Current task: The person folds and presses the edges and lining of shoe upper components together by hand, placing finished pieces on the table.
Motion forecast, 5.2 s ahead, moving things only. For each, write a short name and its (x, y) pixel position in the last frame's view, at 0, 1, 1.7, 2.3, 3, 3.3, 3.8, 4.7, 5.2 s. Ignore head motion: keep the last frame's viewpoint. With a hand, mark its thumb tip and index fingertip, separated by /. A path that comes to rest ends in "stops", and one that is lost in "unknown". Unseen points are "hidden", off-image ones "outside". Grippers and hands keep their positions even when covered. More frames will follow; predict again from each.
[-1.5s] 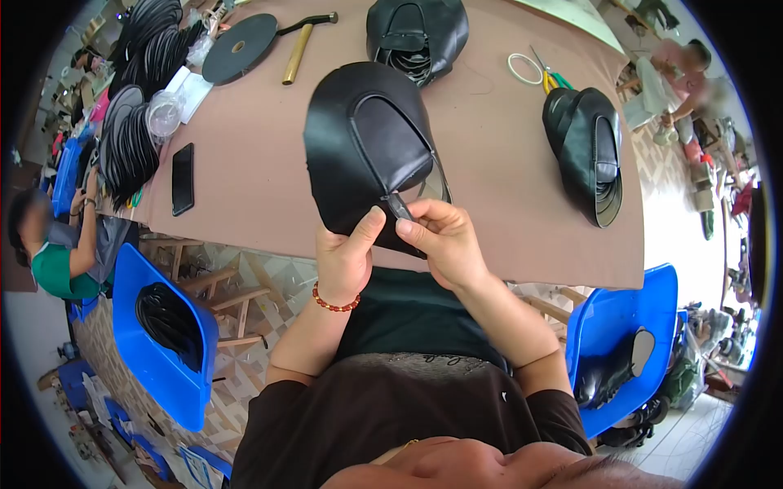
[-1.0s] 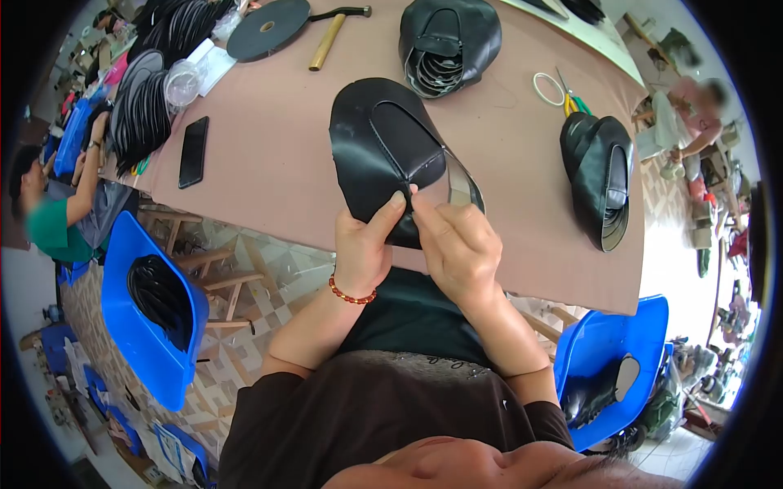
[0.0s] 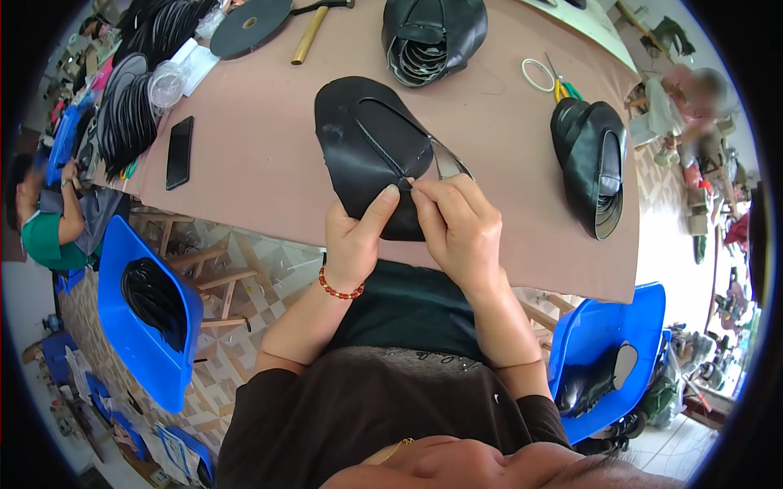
black leather shoe upper: (377, 149) (366, 149) (381, 159) (375, 146) (371, 179) (359, 180) (347, 152) (374, 166) (377, 155)
left hand: (388, 188)/(399, 177) (364, 180)/(369, 167) (378, 183)/(390, 171) (380, 169)/(372, 149) (404, 217)/(411, 194) (396, 201)/(399, 183) (381, 166)/(382, 152) (385, 196)/(389, 175) (393, 189)/(391, 165)
right hand: (422, 193)/(424, 185) (392, 247)/(386, 205) (426, 235)/(414, 211) (423, 253)/(420, 203) (428, 231)/(416, 213) (424, 236)/(401, 212) (418, 207)/(414, 182) (410, 247)/(404, 216) (427, 215)/(423, 202)

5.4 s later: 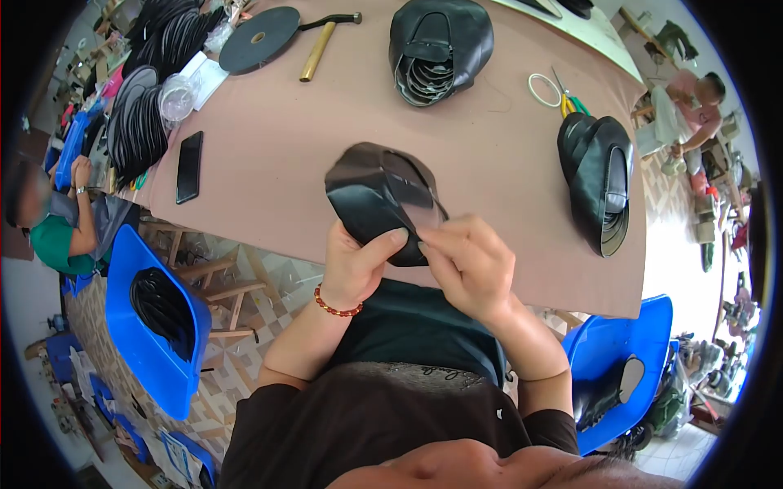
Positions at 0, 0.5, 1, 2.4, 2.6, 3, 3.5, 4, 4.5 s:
black leather shoe upper: (380, 198) (369, 203) (354, 187) (484, 204) (511, 238) (452, 219) (427, 214) (442, 222) (435, 225)
left hand: (399, 237)/(393, 209) (393, 251)/(393, 220) (385, 215)/(374, 186) (465, 201)/(462, 182) (497, 235)/(498, 201) (481, 247)/(476, 231) (451, 239)/(448, 220) (463, 226)/(460, 210) (452, 230)/(443, 210)
right hand: (431, 245)/(428, 229) (428, 272)/(408, 248) (419, 277)/(406, 241) (524, 256)/(532, 250) (535, 274)/(548, 266) (501, 265)/(512, 255) (469, 282)/(465, 264) (516, 273)/(474, 221) (519, 255)/(469, 233)

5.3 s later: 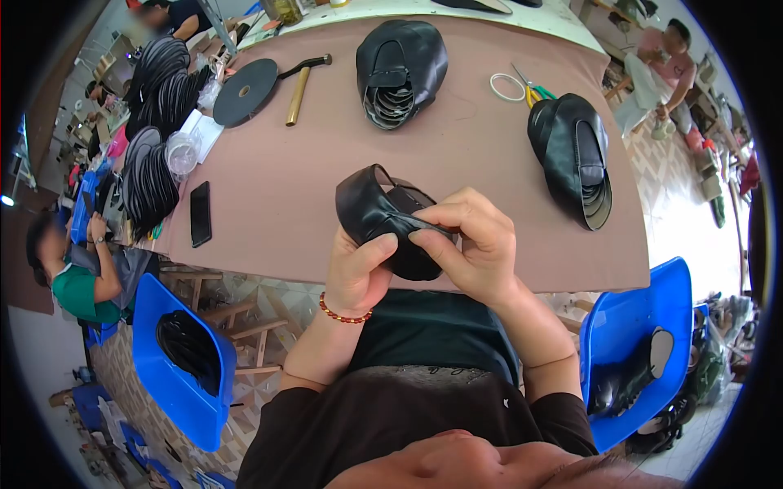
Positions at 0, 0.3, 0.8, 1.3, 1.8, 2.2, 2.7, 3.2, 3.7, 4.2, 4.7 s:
black leather shoe upper: (387, 220) (377, 221) (373, 218) (362, 220) (351, 198) (361, 198) (357, 226) (371, 228) (366, 217) (365, 230) (380, 232)
left hand: (396, 233)/(392, 204) (397, 234)/(391, 212) (372, 207)/(382, 205) (345, 188)/(357, 197) (370, 217)/(363, 193) (374, 210)/(375, 199) (336, 212)/(345, 211) (347, 208)/(359, 196) (383, 219)/(379, 209) (369, 229)/(373, 207) (383, 218)/(377, 199)
right hand: (420, 232)/(422, 218) (425, 246)/(415, 229) (404, 278)/(392, 232) (406, 255)/(401, 234) (395, 225)/(387, 209) (394, 248)/(386, 227) (377, 260)/(372, 243) (386, 224)/(381, 214) (411, 226)/(400, 216) (392, 255)/(384, 210) (434, 275)/(409, 205)

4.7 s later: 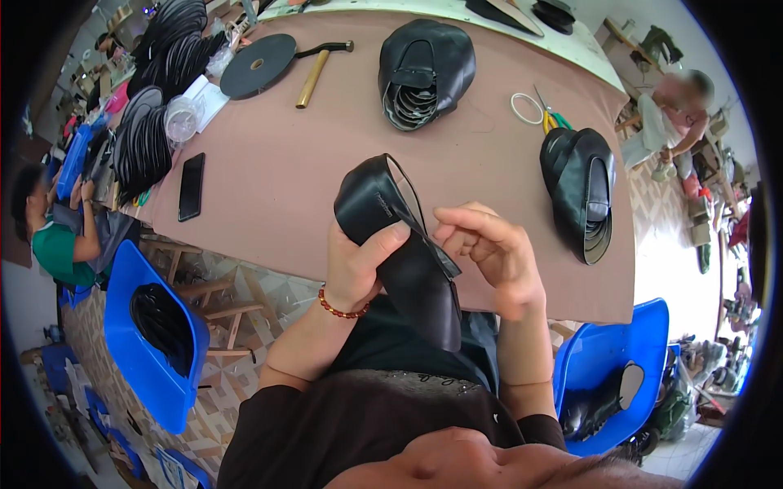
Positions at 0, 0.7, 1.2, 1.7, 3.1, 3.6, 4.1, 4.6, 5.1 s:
black leather shoe upper: (399, 244) (414, 221) (414, 241) (394, 224) (391, 219) (393, 220) (383, 229) (384, 224) (392, 228)
left hand: (405, 231)/(401, 209) (424, 235)/(425, 216) (415, 205)/(418, 204) (385, 192)/(386, 186) (384, 221)/(398, 218) (405, 227)/(406, 219) (392, 237)/(394, 223) (313, 189)/(361, 201) (347, 206)/(376, 216)
right hand: (458, 302)/(438, 224) (452, 246)/(447, 227) (432, 256)/(432, 231) (435, 255)/(427, 241) (423, 235)/(426, 223) (419, 260)/(412, 242) (409, 258)/(410, 239) (404, 279)/(400, 259) (384, 313)/(410, 298)

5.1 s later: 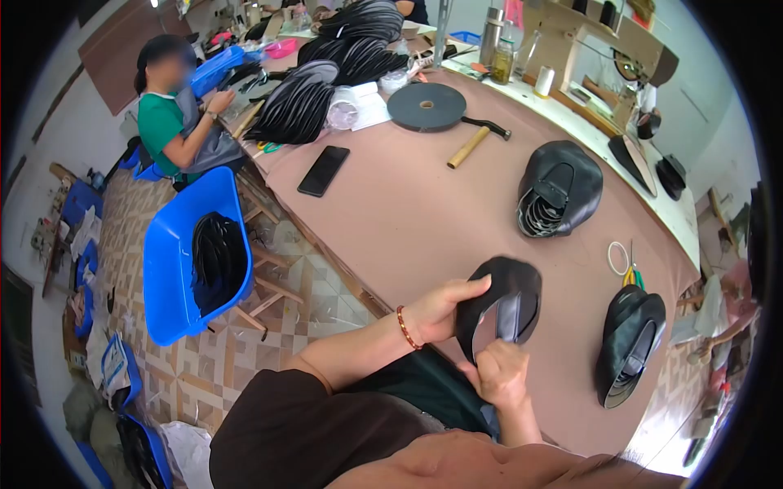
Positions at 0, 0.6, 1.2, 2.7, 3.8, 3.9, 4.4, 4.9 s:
black leather shoe upper: (502, 306) (482, 305) (626, 373) (638, 300) hidden hidden hidden hidden
stack of black shoe uppers: (630, 342) (630, 342) (630, 342) (629, 313) (696, 201) (677, 211) (681, 217) (681, 217)
left hand: (482, 273)/(496, 291) (489, 320)/(494, 300) (482, 317)/(485, 315) (631, 311)/(623, 272) (617, 280)/(618, 284) stops
right hand: (456, 365)/(480, 364) (464, 361)/(479, 369) (572, 419)/(584, 418) (665, 306)/(655, 299) (705, 223)/(700, 222) (687, 219)/(678, 227) (625, 249)/(632, 239) (641, 471)/(645, 456)

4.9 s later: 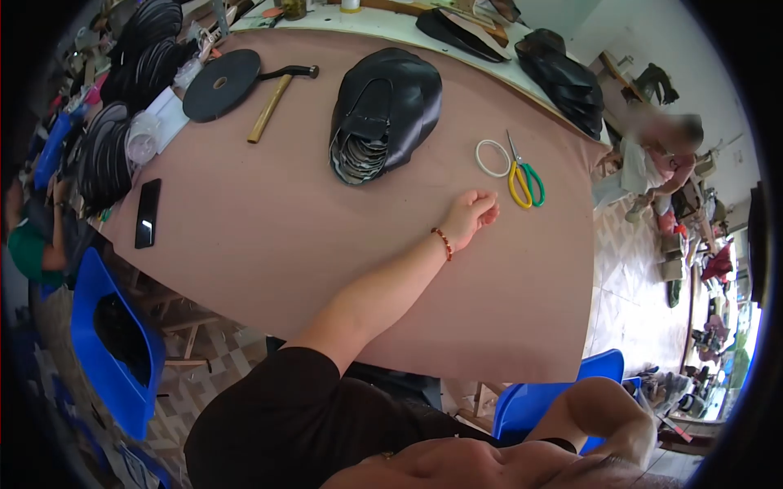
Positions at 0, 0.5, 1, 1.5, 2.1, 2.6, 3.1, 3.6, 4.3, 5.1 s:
black leather shoe upper: hidden (387, 117) (360, 272) (346, 280) (349, 274) (360, 270) (346, 322) (354, 318) (294, 308) (327, 285)
left hand: (490, 196)/(495, 196) (383, 185)/(378, 169) (390, 341)/(394, 321) unknown
right hand: (555, 478)/(550, 473) outside (375, 432)/(375, 421) (344, 376)/(348, 377) (356, 337)/(357, 332) (349, 303)/(361, 300) (350, 395)/(334, 371) (362, 375)/(371, 376) (349, 346)/(353, 340) (358, 328)/(354, 321)

